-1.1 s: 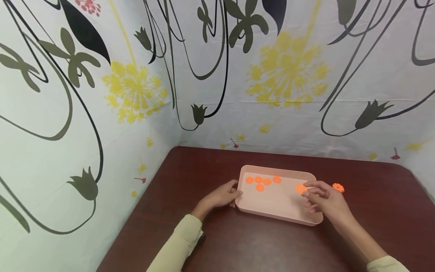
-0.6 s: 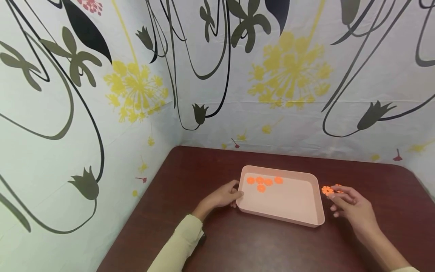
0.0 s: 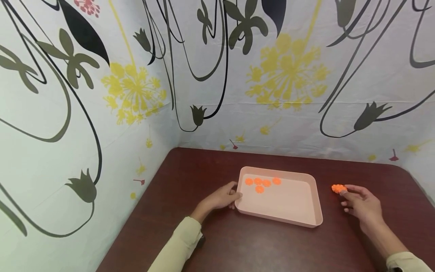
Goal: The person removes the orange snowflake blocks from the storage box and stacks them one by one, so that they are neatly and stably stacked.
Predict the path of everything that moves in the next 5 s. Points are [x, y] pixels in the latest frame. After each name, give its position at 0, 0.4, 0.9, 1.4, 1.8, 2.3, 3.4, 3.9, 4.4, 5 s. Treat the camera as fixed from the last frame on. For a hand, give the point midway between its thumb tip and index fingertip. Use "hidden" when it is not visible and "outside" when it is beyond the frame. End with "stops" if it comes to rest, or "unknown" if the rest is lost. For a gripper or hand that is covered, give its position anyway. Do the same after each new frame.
right hand: [345, 189] [345, 189] [344, 187] [344, 189] [345, 189] [341, 181] [287, 178] [283, 183] stops

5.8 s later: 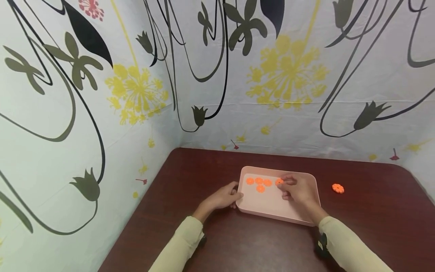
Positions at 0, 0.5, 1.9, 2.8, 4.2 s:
orange snowflake block: [279, 182] [280, 182] [337, 181] [338, 186] hidden
right hand: [284, 182] [287, 180] [341, 181] [347, 186] [323, 174]

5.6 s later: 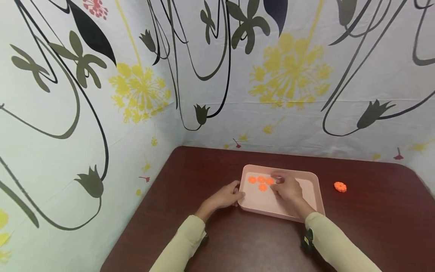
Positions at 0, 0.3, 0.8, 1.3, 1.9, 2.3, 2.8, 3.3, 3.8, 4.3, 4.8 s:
orange snowflake block: [270, 181] [270, 181] [270, 180] [270, 181] [268, 182] [269, 181] [280, 177] [299, 174] [335, 176] [344, 183] [341, 184]
right hand: [276, 180] [274, 181] [275, 182] [275, 182] [276, 183] [277, 183] [286, 175] [305, 172] [339, 175] [350, 182] [349, 183]

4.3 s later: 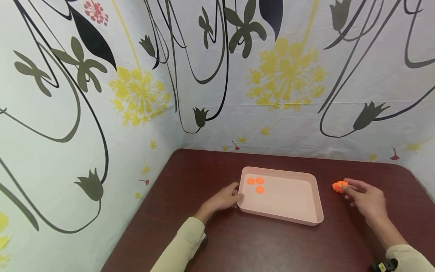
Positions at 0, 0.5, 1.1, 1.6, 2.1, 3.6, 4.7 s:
right hand: [348, 183] [347, 184] [346, 186] [347, 186] [346, 185] [267, 189] [263, 192]

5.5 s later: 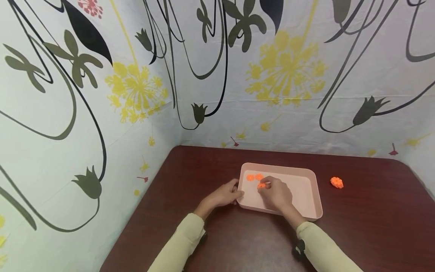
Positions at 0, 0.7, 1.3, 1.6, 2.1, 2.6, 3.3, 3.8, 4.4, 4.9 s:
orange snowflake block: [262, 185] [278, 175] [313, 175] [328, 176] [338, 180] stops
right hand: [264, 186] [281, 175] [316, 173] [331, 175] [343, 179] [344, 177] [343, 179] [339, 166] [300, 164] [270, 173]

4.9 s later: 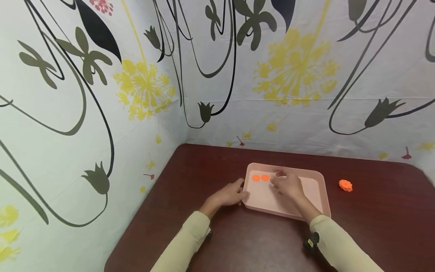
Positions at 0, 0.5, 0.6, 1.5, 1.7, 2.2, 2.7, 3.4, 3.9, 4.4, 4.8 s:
orange snowflake block: [265, 178] [265, 178] [265, 178] [267, 178] [267, 177] [265, 177] [266, 176] [283, 172] [315, 171] [350, 177] [350, 181]
right hand: [276, 174] [272, 177] [272, 177] [270, 178] [271, 178] [269, 177] [268, 176] [288, 171] [318, 170] [353, 175] [354, 178]

